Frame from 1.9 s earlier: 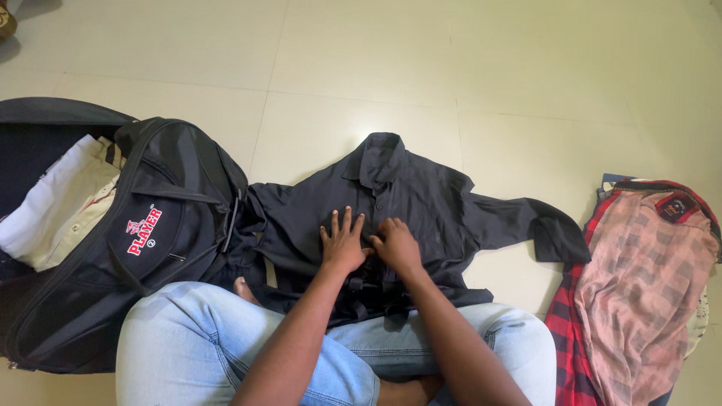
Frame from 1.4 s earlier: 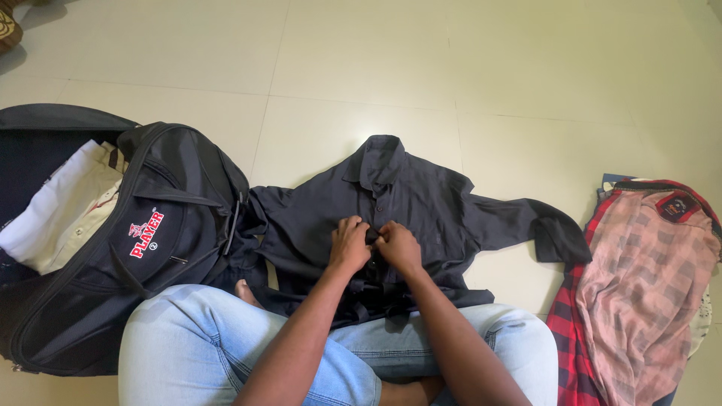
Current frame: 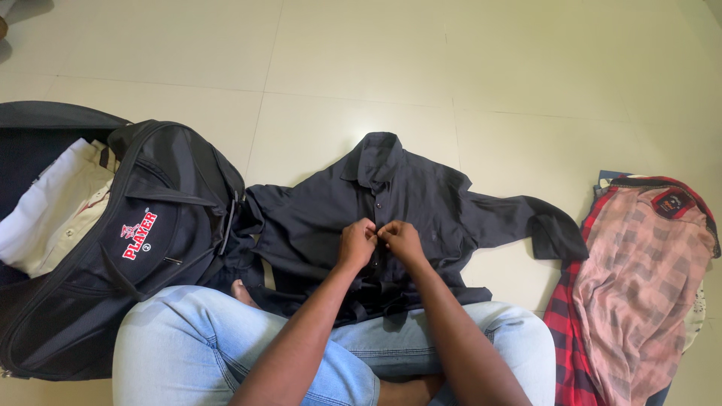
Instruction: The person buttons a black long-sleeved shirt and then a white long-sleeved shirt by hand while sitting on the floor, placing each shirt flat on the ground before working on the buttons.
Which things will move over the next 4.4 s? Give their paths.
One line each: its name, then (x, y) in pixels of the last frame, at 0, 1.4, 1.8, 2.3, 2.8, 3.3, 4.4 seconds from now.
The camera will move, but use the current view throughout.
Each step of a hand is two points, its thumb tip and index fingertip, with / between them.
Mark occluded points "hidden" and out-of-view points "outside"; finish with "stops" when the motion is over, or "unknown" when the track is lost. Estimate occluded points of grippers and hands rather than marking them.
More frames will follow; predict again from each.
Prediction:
black long-sleeved shirt: (377, 223) (377, 224) (378, 228) (379, 239) (376, 237) stops
left hand: (375, 235)/(373, 228) (356, 228)/(356, 222) (368, 240)/(342, 203) (364, 238)/(343, 205) (318, 178)/(310, 175) (314, 197)/(318, 199) (362, 229)/(356, 217)
right hand: (381, 231)/(381, 233) (392, 232)/(395, 230) (398, 241)/(426, 204) (398, 242)/(420, 210) (386, 253)/(393, 211) unknown

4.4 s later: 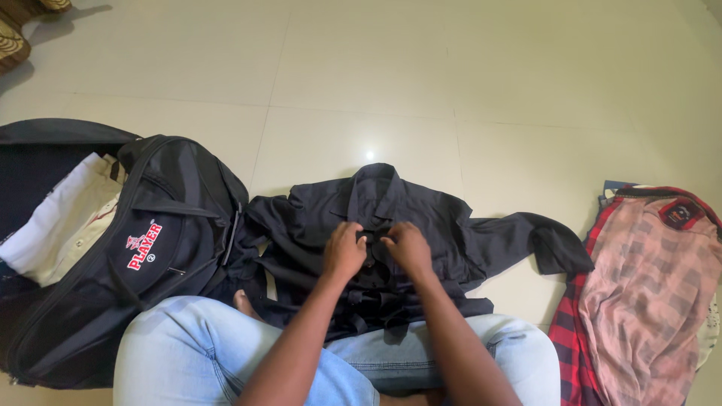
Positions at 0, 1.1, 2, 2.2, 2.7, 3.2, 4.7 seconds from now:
black long-sleeved shirt: (376, 248) (376, 245) (379, 248) (380, 248) (380, 249) (381, 249) (387, 235)
left hand: (364, 237)/(359, 226) (367, 241)/(370, 226) (379, 232)/(377, 229) (379, 234)/(377, 232) (379, 235)/(379, 234) (382, 241)/(378, 227) (351, 226)/(345, 195)
right hand: (384, 240)/(393, 231) (384, 243)/(384, 236) (386, 229)/(388, 228) (385, 234)/(386, 233) (387, 235)/(386, 235) (387, 234)/(387, 235) (443, 248)/(443, 206)

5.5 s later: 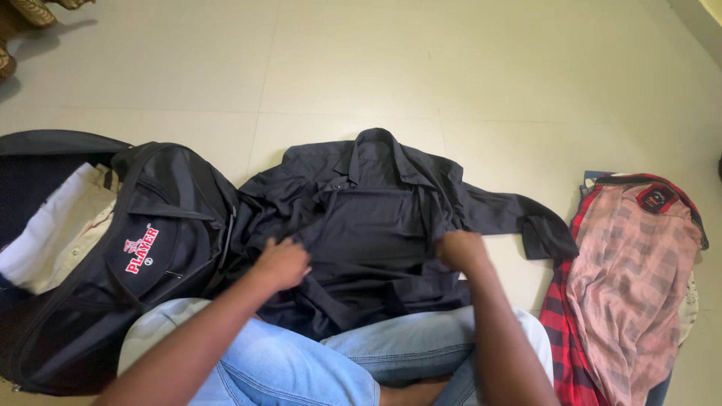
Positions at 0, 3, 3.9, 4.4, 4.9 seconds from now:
black long-sleeved shirt: (370, 233) (560, 263) outside (680, 313) (665, 345)
right hand: (440, 246)/(449, 251) (444, 208)/(568, 114) unknown

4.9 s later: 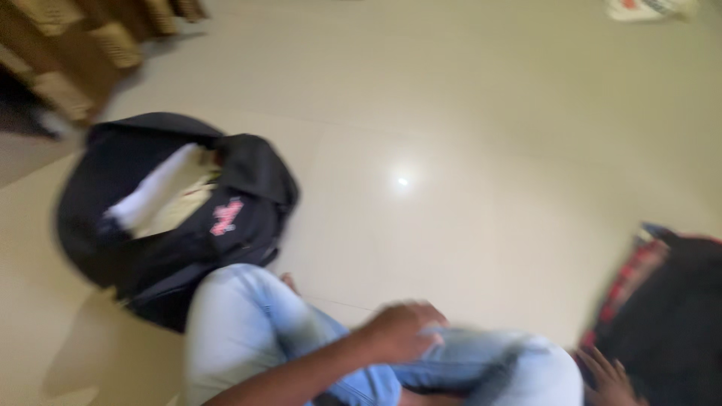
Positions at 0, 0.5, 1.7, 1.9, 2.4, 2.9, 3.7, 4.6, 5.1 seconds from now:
white long-sleeved shirt with red trim: (169, 194) (169, 194) (163, 211) (150, 209) (96, 136) (343, 269) (400, 298) (409, 176) (384, 210)
left hand: (432, 343)/(438, 330) (148, 244)/(109, 233) (159, 263)/(146, 259) (162, 263)/(148, 260) (163, 263)/(146, 260) (301, 270)/(280, 216) (387, 298)/(404, 268) (433, 55)/(409, 22) (360, 243)/(332, 234)
right hand: (560, 366)/(571, 333) (405, 254)/(406, 237) (187, 209)/(215, 174) (175, 199)/(190, 179) (129, 125)/(127, 99) (371, 231)/(364, 206) (440, 271)/(448, 254) (418, 254)/(418, 251) (406, 273)/(412, 268)

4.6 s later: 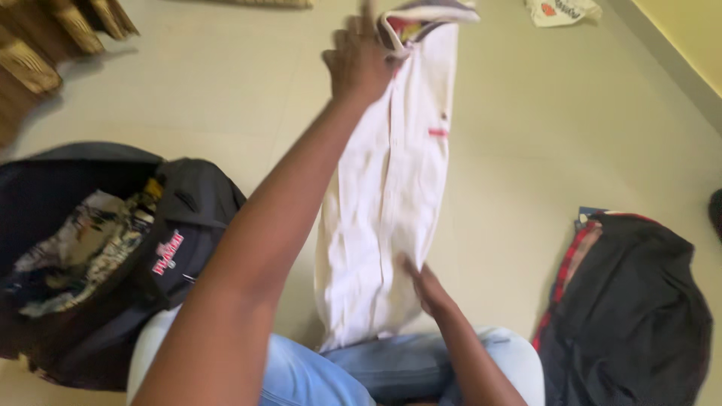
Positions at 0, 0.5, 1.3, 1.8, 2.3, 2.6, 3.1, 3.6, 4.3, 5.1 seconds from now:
white long-sleeved shirt with red trim: (384, 192) (360, 225) (358, 222) (359, 216) (364, 220) (365, 231) (359, 232) (368, 231) (360, 229) (362, 221)
left hand: (397, 67)/(369, 33) (338, 261)/(308, 255) (343, 260)/(343, 262) (334, 254)/(331, 256) (342, 248)/(347, 256) (306, 248)/(298, 253) (345, 279)/(332, 248) (312, 242)/(302, 230) (334, 246)/(322, 226) (363, 268)/(342, 229)
right hand: (399, 270)/(399, 266) (388, 290)/(395, 283) (388, 267)/(404, 257) (500, 237)/(521, 236) (368, 262)/(373, 262) (429, 265)/(435, 260) (415, 254)/(424, 240) (459, 240)/(472, 232) (397, 270)/(417, 240) (395, 277)/(414, 248)

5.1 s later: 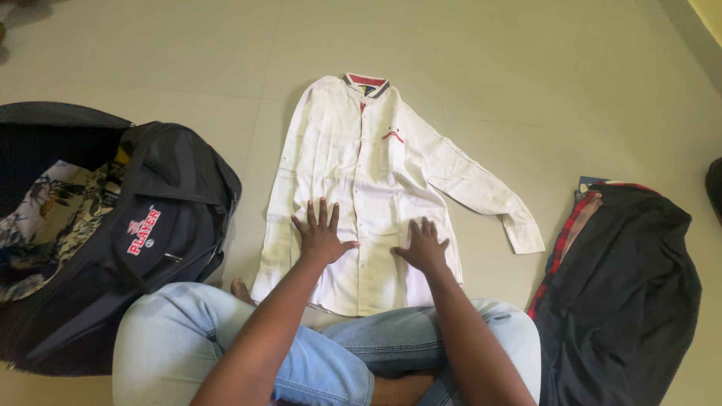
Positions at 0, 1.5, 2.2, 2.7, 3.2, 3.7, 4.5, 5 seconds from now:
white long-sleeved shirt with red trim: (358, 195) (355, 202) (355, 200) (354, 202) (362, 212) (361, 206) stops
left hand: (360, 244)/(337, 203) (356, 269)/(358, 262) (355, 268)/(355, 264) (348, 258)/(337, 234) (348, 279)/(331, 243) (350, 274)/(343, 239) (361, 256)/(358, 245) (359, 255)/(358, 243)
right hand: (392, 253)/(412, 222) (367, 264)/(367, 267) (369, 265)/(372, 268) (379, 257)/(386, 252) (400, 272)/(420, 242) (386, 262)/(396, 242) (370, 248)/(371, 251) (369, 250)/(370, 252)

